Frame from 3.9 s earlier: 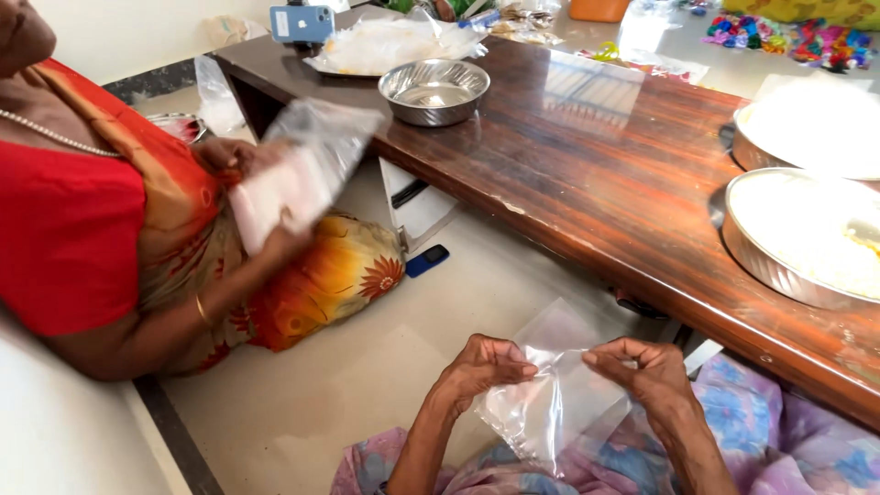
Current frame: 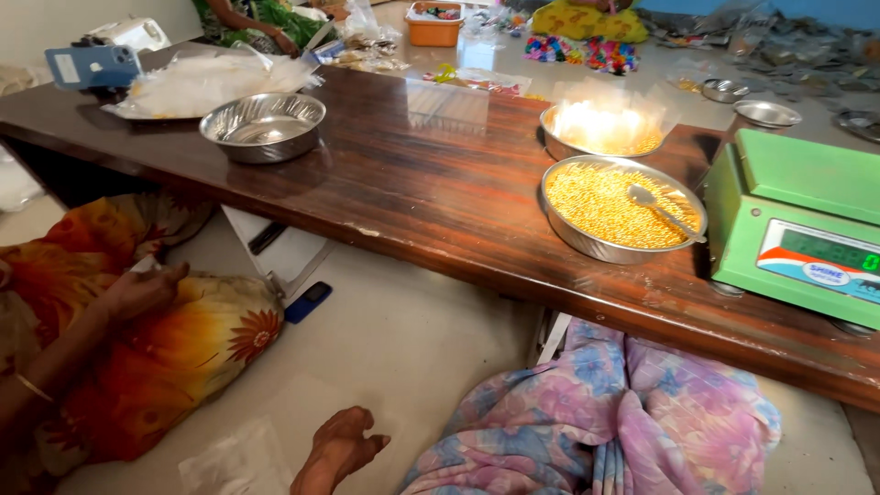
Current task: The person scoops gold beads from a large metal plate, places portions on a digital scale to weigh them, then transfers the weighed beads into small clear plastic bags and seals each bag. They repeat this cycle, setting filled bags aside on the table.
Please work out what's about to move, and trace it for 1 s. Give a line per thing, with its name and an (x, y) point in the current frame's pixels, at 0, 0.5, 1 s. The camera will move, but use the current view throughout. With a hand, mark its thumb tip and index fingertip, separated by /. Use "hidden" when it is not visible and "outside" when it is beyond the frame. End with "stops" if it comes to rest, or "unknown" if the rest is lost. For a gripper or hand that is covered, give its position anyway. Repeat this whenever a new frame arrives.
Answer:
left hand: (383, 440)/(365, 429) (417, 383)/(404, 369) (537, 125)/(536, 146)

